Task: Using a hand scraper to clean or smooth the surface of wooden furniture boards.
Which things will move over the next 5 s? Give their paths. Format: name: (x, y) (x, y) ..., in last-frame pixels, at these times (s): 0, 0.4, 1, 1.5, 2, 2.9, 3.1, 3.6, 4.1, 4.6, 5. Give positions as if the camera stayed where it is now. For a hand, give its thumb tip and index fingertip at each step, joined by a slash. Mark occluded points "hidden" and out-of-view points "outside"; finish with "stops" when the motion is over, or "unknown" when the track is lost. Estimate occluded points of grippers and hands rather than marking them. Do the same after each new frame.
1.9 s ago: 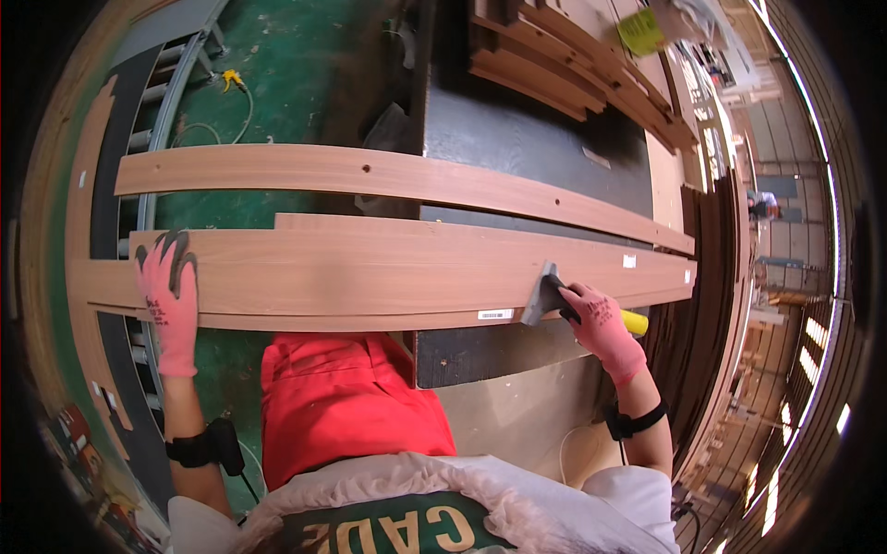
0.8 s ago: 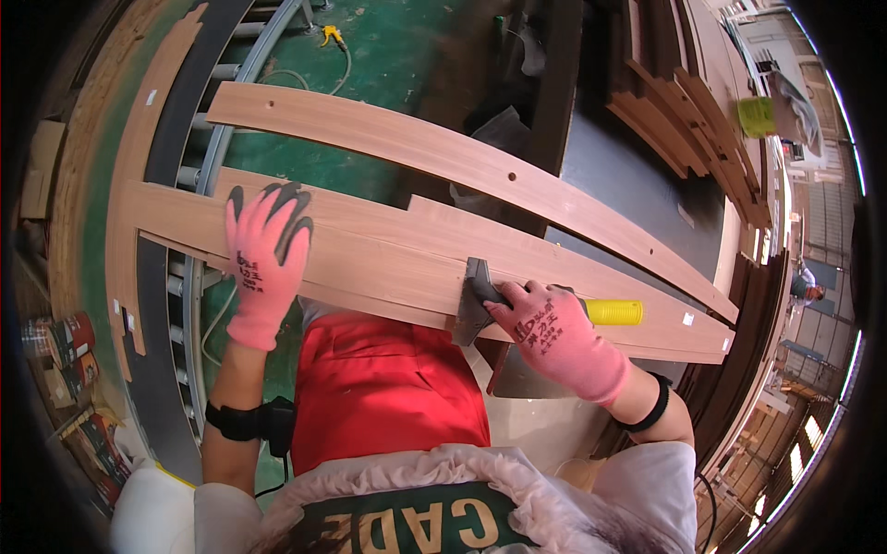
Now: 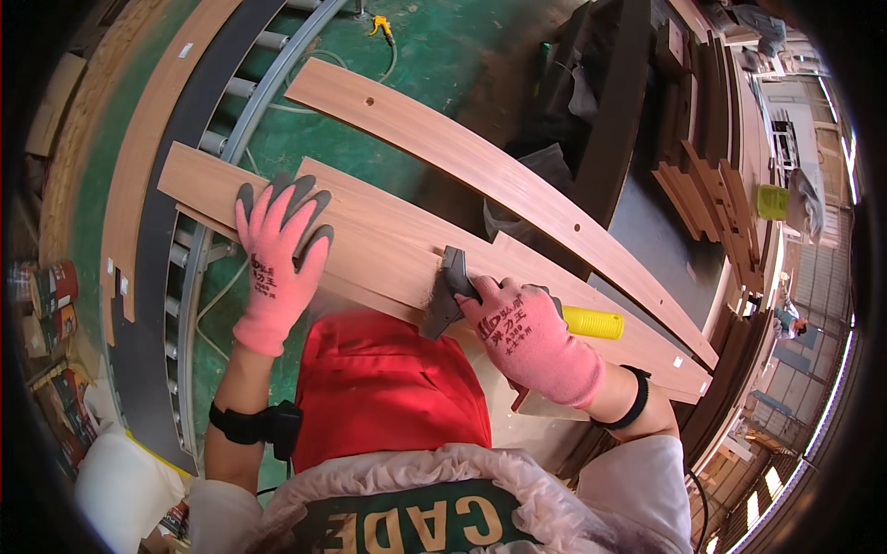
hand scraper with yellow handle: (464, 287) (394, 246) (467, 284) (376, 247) (316, 214) (186, 158) (253, 192) (434, 278) (330, 234) (306, 209) (200, 166)
long wooden board with white label: (388, 256) (388, 256) (369, 247) (323, 233) (276, 211) (276, 226) (281, 234) (316, 232) (268, 216) (258, 209) (245, 213)
left hand: (318, 239)/(312, 202) (320, 246)/(311, 206) (174, 190)/(166, 162) (176, 192)/(177, 167) (171, 180)/(183, 165) (178, 185)/(184, 167) (169, 183)/(180, 162) (165, 145)/(197, 139) (164, 162)/(186, 145) (162, 188)/(177, 172) (154, 190)/(182, 172)
right hand: (493, 336)/(464, 296) (425, 286)/(405, 259) (488, 324)/(464, 300) (400, 288)/(374, 258) (326, 269)/(315, 227) (208, 183)/(196, 162) (276, 222)/(248, 193) (454, 318)/(429, 288) (351, 274)/(333, 252) (315, 243)/(314, 223) (212, 182)/(201, 182)

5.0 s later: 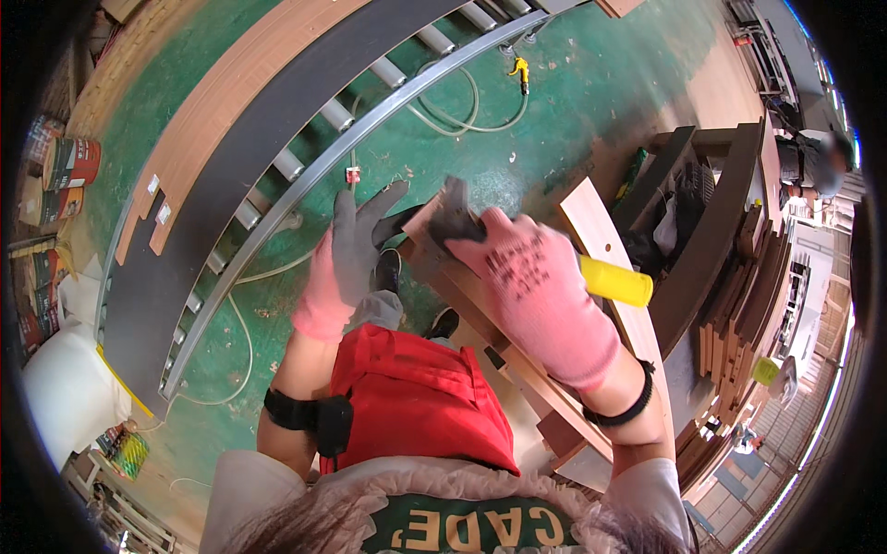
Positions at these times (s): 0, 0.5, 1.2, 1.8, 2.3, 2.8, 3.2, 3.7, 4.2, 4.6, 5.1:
hand scraper with yellow handle: (463, 229) (526, 231) (510, 235) (496, 238) (539, 280) (557, 331) (515, 276) (577, 356) (584, 384) (561, 356) (532, 331)
long wooden board with white label: (488, 298) (513, 309) (486, 295) (475, 299) (481, 292) (493, 304) (466, 299) (518, 324) (529, 351) (517, 336) (491, 307)
left hand: (358, 201)/(394, 192) (397, 219)/(418, 199) (397, 206)/(419, 194) (397, 207)/(419, 189) (413, 224)/(413, 181) (400, 213)/(402, 183) (398, 218)/(395, 176) (415, 215)/(410, 168) (391, 182)/(395, 157) (424, 198)/(428, 171) (439, 183)/(441, 151)
right hand: (488, 265)/(452, 242) (554, 266)/(534, 226) (524, 281)/(513, 248) (509, 285)/(502, 258) (545, 322)/(534, 297) (556, 370)/(546, 343) (531, 340)/(516, 299) (580, 394)/(572, 364) (592, 410)/(583, 388) (574, 388)/(566, 365) (545, 367)/(537, 347)

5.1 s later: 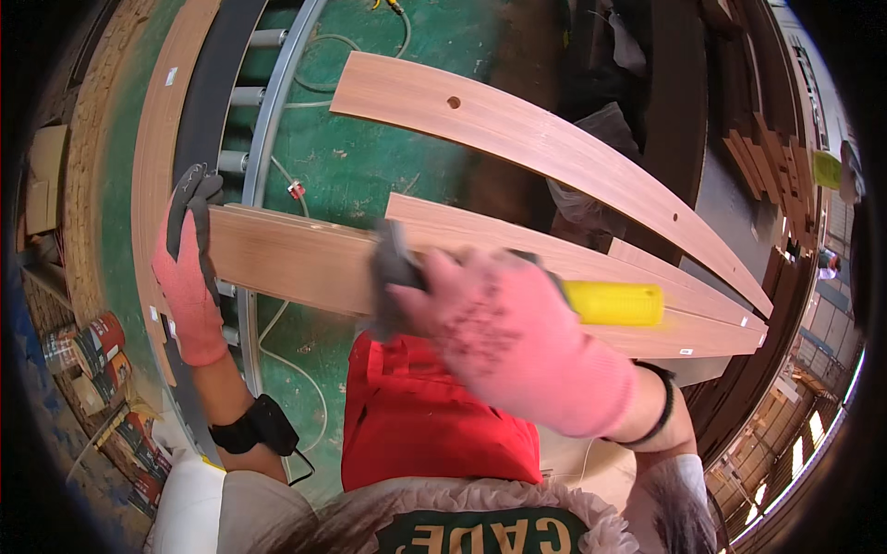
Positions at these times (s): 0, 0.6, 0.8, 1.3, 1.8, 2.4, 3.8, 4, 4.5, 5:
hand scraper with yellow handle: (407, 278) (435, 279) (463, 291) (456, 297) (565, 316) (578, 333) (694, 415) (699, 412) (717, 346) (697, 334)
long wooden board with white label: (353, 273) (384, 308) (406, 322) (383, 329) (437, 339) (453, 317) (475, 239) stops
left hand: (191, 212)/(194, 177) (305, 316)/(305, 233) (306, 315)/(306, 235) (303, 312)/(303, 240) (297, 308)/(296, 232) (415, 362)/(436, 323) (687, 303)/(705, 267) (662, 338)/(683, 305) (509, 273)/(507, 231) (518, 284)/(521, 246)
right hand: (452, 317)/(432, 293) (421, 318)/(468, 311) (451, 326)/(489, 324) (477, 347)/(497, 332) (565, 365)/(562, 333) (576, 361)/(578, 347) (682, 430)/(697, 411) (689, 423)/(701, 406) (715, 361)/(719, 344) (704, 349)/(695, 336)

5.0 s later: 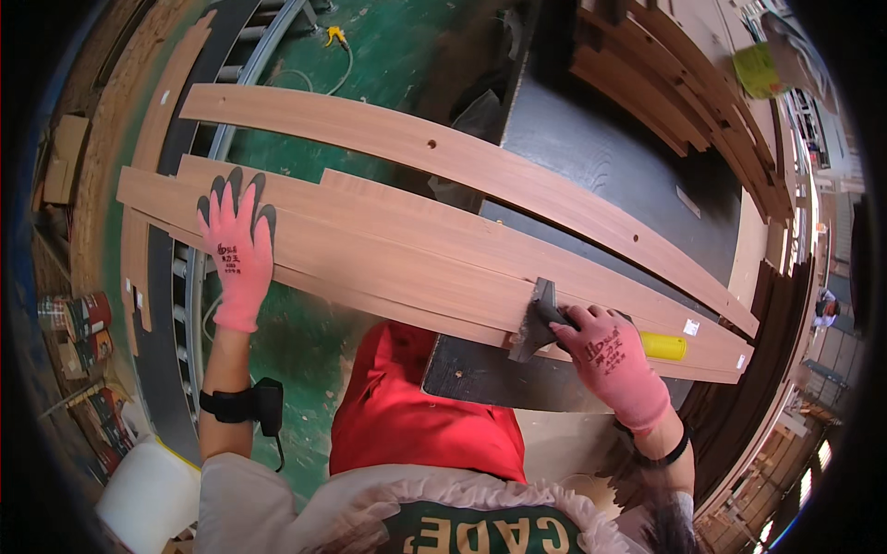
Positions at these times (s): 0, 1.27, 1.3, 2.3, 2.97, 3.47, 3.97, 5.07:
hand scraper with yellow handle: (557, 321) (381, 257) (378, 255) (312, 231) (228, 164) (455, 176) (601, 88) (673, 186)
left hand: (260, 219)/(250, 183) (271, 228)/(254, 193) (271, 228)/(255, 193) (243, 239)/(226, 203) (192, 275)/(170, 248) (136, 217)/(132, 215) (162, 265)/(155, 261) (559, 254)/(571, 225)
right hand: (574, 346)/(554, 325) (411, 289)/(387, 265) (406, 287)/(383, 264) (333, 259)/(323, 240) (253, 173)/(229, 150) (470, 207)/(445, 156) (521, 78)/(522, 70) (652, 169)/(646, 146)

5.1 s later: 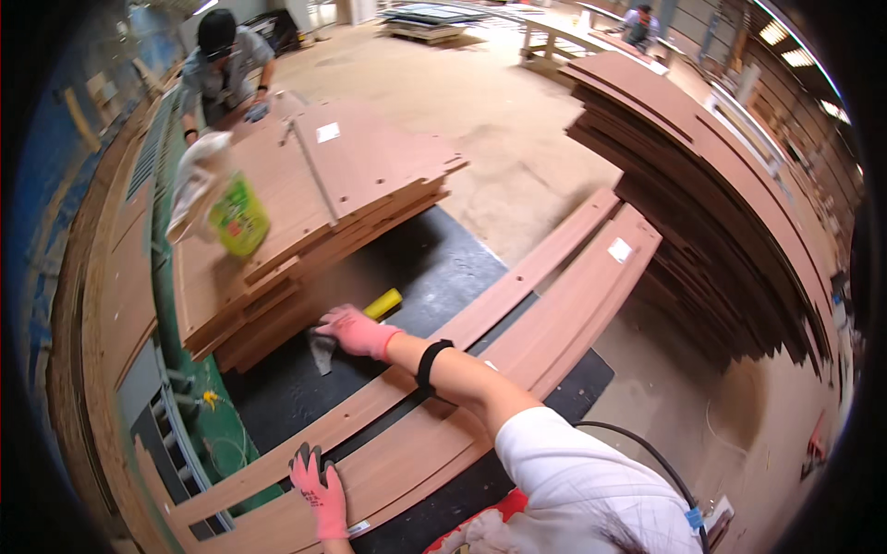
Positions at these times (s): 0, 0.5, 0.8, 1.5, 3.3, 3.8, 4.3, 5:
air hose with yellow blow gun: (209, 399) (209, 399) (209, 399) (209, 399) (209, 399) (209, 399) (195, 524) outside
left hand: (331, 470)/(316, 453) (387, 491)/(369, 455) (397, 484)/(369, 446) (588, 539)/(576, 521) outside outside outside unknown
right hand: (338, 338)/(319, 332) (558, 430)/(568, 406) (553, 537)/(556, 526) outside outside outside outside outside

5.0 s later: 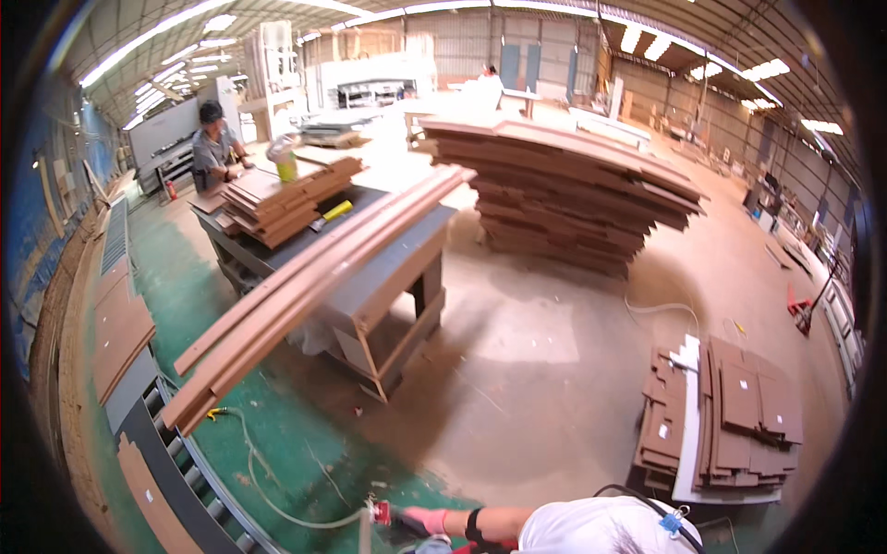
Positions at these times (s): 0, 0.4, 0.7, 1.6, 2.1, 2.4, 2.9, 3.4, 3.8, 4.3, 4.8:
air hose with yellow blow gun: (218, 413) (300, 469) (357, 507) (349, 536) outside outside outside (393, 494) (502, 429) outside (473, 493)
right hand: (383, 519)/(376, 528) (436, 476)/(417, 483) (478, 526)/(461, 522) (393, 518)/(381, 517) outside outside (402, 553)/outside (504, 426)/(488, 432) (485, 399)/(471, 396) (535, 492)/(487, 500) (540, 476)/(512, 485)

